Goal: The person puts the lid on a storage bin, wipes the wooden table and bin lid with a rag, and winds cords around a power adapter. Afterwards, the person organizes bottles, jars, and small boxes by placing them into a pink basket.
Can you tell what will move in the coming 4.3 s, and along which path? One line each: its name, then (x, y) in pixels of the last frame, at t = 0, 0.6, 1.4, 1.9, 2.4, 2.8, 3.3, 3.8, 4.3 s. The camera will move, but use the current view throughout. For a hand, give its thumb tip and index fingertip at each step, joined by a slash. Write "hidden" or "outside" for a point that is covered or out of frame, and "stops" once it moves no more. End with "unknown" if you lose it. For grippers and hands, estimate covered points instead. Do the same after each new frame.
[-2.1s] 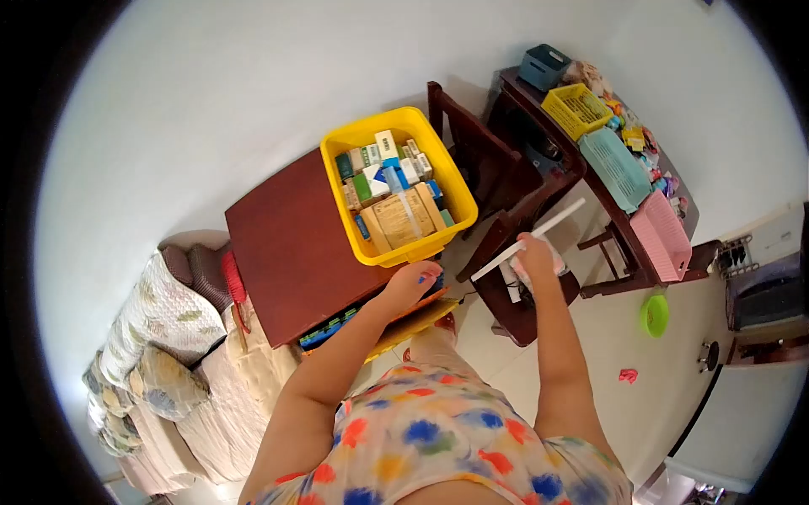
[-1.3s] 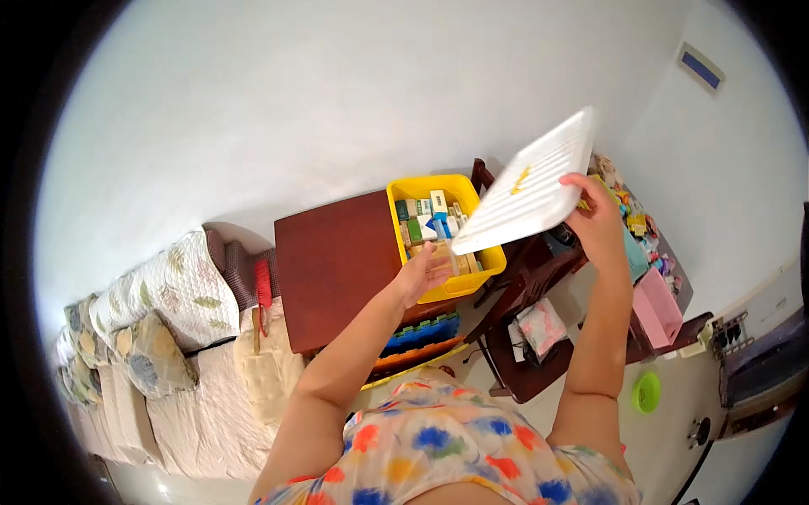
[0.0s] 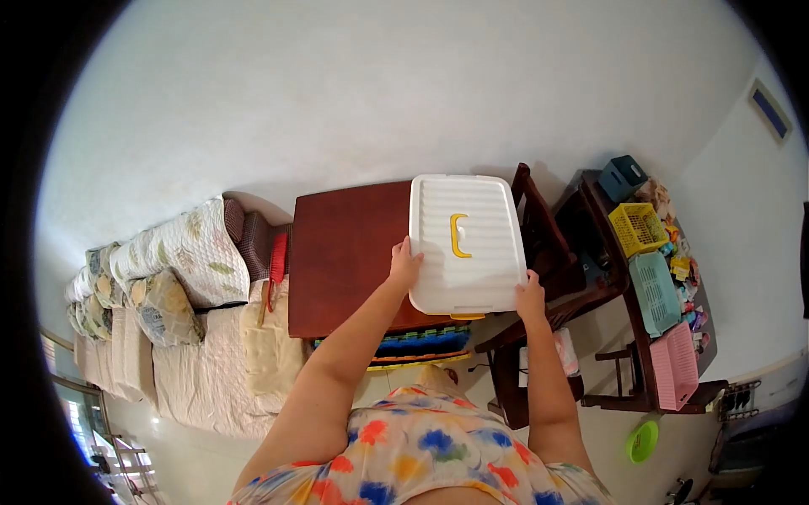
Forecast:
stack of colorful foam puzzle mats: (417, 347) (417, 347) (417, 347) (384, 351) (390, 352) stops
left hand: (421, 255)/(406, 236) (416, 273)/(408, 257) (400, 308)/(402, 308) (363, 377)/(360, 366) (364, 362)/(358, 355) (370, 361)/(356, 345) (321, 374)/(333, 365) (207, 504)/(212, 500) outside
right hand: (519, 285)/(528, 271) (489, 284)/(491, 270) (435, 341)/(435, 343) (420, 366)/(416, 347) (422, 355)/(416, 347) (416, 348)/(406, 338) (327, 382)/(327, 379) outside outside

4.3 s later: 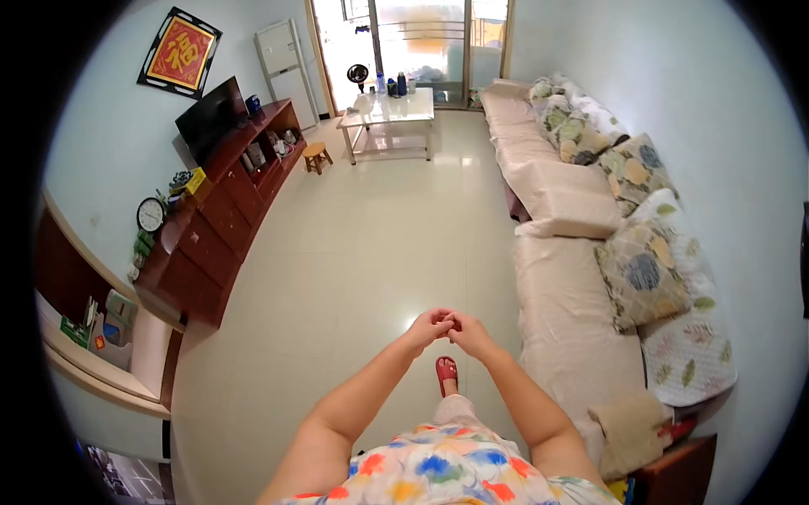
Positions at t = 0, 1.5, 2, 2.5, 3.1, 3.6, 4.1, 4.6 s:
light purple rag: hidden (352, 109) (352, 109) (354, 114) (389, 90) (382, 107) (396, 150) (435, 230)
left hand: (452, 321)/(456, 316) (352, 114)/(350, 116) (355, 103)/(351, 103) (353, 118)/(352, 118) (388, 91)/(389, 94) (392, 105)/(392, 110) (418, 152)/(412, 163) (459, 237)/(450, 246)
right hand: (448, 331)/(444, 323) (366, 113)/(365, 114) (366, 98)/(366, 99) (366, 107)/(367, 108) (383, 88)/(388, 89) (383, 110)/(385, 115) (395, 152)/(403, 163) (431, 238)/(438, 253)

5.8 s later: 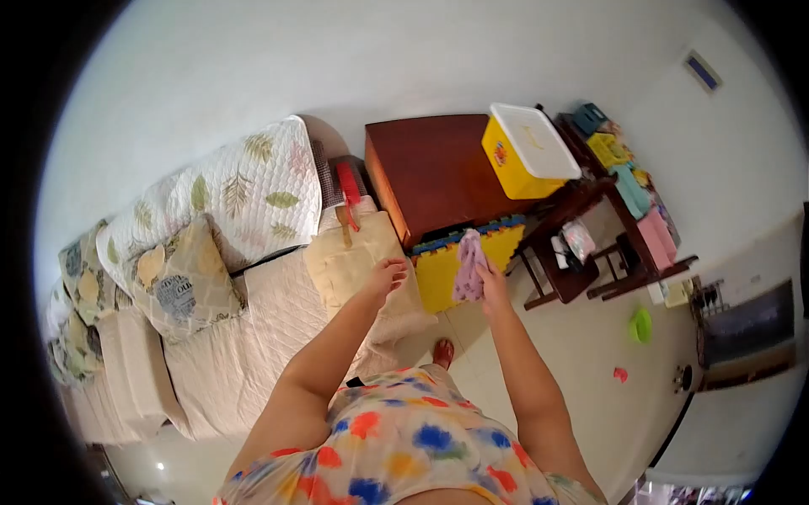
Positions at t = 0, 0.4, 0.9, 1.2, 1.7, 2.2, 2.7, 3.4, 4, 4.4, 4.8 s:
yellow plastic storage bin: (516, 167) (516, 167) (516, 167) (516, 167) (516, 167) (516, 167) (516, 167) (516, 167) (516, 167) (516, 167) (536, 197)
light purple rag: (470, 266) (427, 188) (414, 156) (398, 127) (400, 112) (454, 115) (448, 165) (422, 178) (527, 206) (590, 193) (596, 166)
left hand: (402, 265)/(403, 261) (399, 247)/(397, 247) (401, 205)/(388, 200) (393, 185)/(382, 185) (393, 187)/(385, 190) (393, 185)/(385, 189) (392, 184)/(386, 191) (394, 206)/(385, 205) (431, 196)/(430, 197) (492, 166)/(489, 169) (535, 178)/(533, 185)
right hand: (477, 265)/(477, 252) (436, 221)/(427, 210) (411, 186)/(401, 179) (388, 160)/(385, 145) (386, 130)/(385, 121) (447, 130)/(450, 124) (446, 199)/(437, 190) (409, 214)/(400, 198) (519, 215)/(515, 209) (580, 187)/(580, 194) (573, 163)/(573, 167)

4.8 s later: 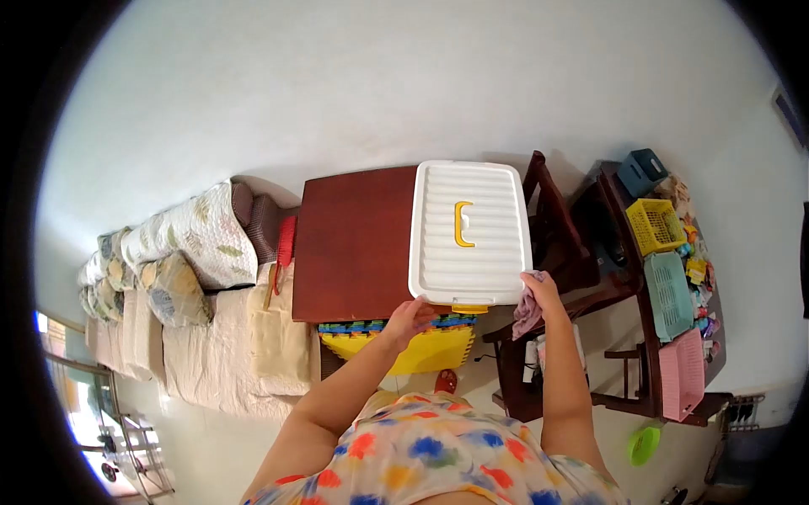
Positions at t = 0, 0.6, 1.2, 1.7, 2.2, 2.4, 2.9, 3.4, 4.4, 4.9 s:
white ribbed bin lid with yellow handle: (469, 232) (430, 238) (391, 243) (391, 242) (391, 243) (390, 244) (367, 215) (330, 176) stops
yellow plastic storage bin: (466, 307) (419, 306) (396, 301) (396, 261) (397, 261) (395, 259) (373, 253) (333, 215) (394, 166) (394, 166)
light purple rag: (528, 306) (461, 333) (447, 287) (418, 217) (462, 223) (468, 240) (446, 214) (390, 178) (462, 234) (416, 175)
left hand: (423, 299)/(428, 304) (415, 304)/(422, 306) (324, 271)/(327, 272) (319, 272)/(315, 272) (317, 276)/(314, 276) (330, 294)/(321, 295) (307, 258)/(302, 255) (275, 207)/(274, 206) (389, 259)/(378, 247) (389, 259)/(379, 247)
right hand: (524, 273)/(527, 278) (459, 296)/(459, 299) (463, 264)/(467, 256) (416, 227)/(412, 209) (455, 221)/(466, 209) (458, 238)/(478, 228) (438, 207)/(445, 204) (383, 171)/(396, 173) (459, 248)/(464, 229) (419, 184)/(414, 172)

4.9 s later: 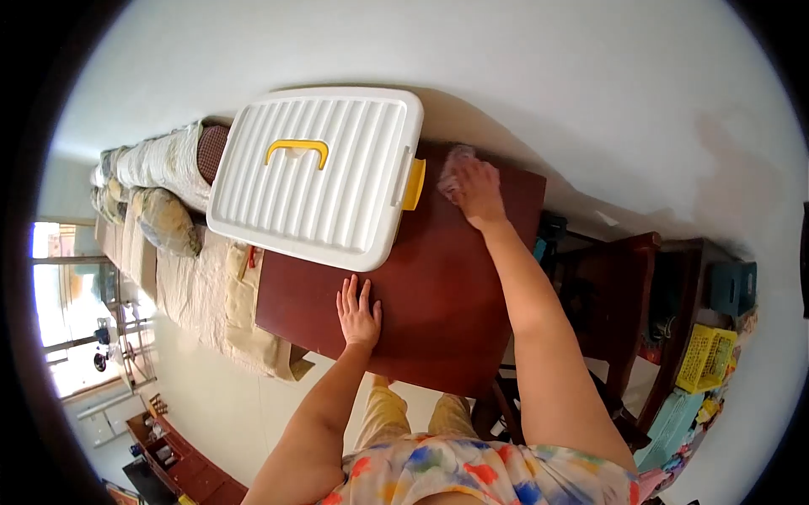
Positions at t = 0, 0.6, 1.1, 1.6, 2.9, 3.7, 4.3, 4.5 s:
light purple rag: (460, 174) (512, 181) (402, 314) (475, 363) (467, 365) stops
bagged pink and white towel: (533, 439) (533, 439) (533, 439) (533, 439) (533, 439) (540, 434) (536, 455) (514, 481)
left hand: (377, 302)/(366, 281) (375, 301)/(367, 280) (374, 303)/(366, 283) (342, 362)/(343, 349) (402, 419)/(406, 411) (518, 442)/(515, 423) (508, 461)/(506, 437) (494, 489)/(506, 466)
right hand: (459, 192)/(459, 170) (507, 192)/(510, 171) (403, 339)/(396, 319) (460, 371)/(477, 355) (455, 437)/(465, 430) (554, 443)/(568, 439) (545, 468)/(551, 458) (518, 489)/(530, 475)

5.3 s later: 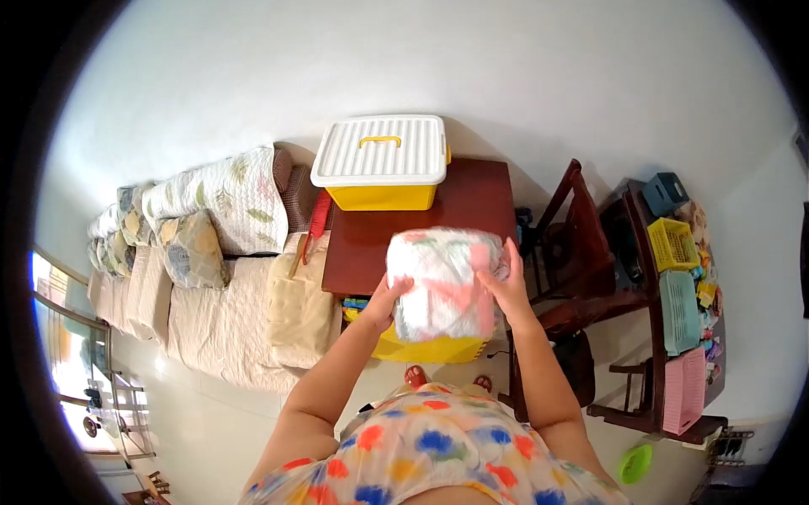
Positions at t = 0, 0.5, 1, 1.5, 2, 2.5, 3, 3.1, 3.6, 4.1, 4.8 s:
bagged pink and white towel: (444, 284) (421, 245) (408, 135) (405, 126) (409, 133) stops
black power adapter with cords: hidden hidden hidden hidden hidden (596, 374) (572, 375) (569, 372) (574, 387) (617, 415) (628, 453)
left hand: (412, 280)/(411, 268) (375, 228)/(408, 236) (373, 219)/(391, 220) (380, 224)/(395, 225) (472, 247)/(483, 249) (552, 360)/(554, 363) (551, 387)/(547, 387) (542, 387)/(538, 388) (539, 391)/(538, 389) (542, 393)/(543, 388) (531, 419)/(534, 415)
right hand: (480, 274)/(505, 244) (449, 244)/(433, 241) (426, 129)/(433, 125) (422, 153)/(410, 133) (471, 254)/(467, 239) (559, 368)/(560, 359) (561, 373)/(578, 381) (557, 369)/(575, 380) (566, 389)/(580, 392) (617, 419)/(626, 418) (635, 455)/(635, 456)

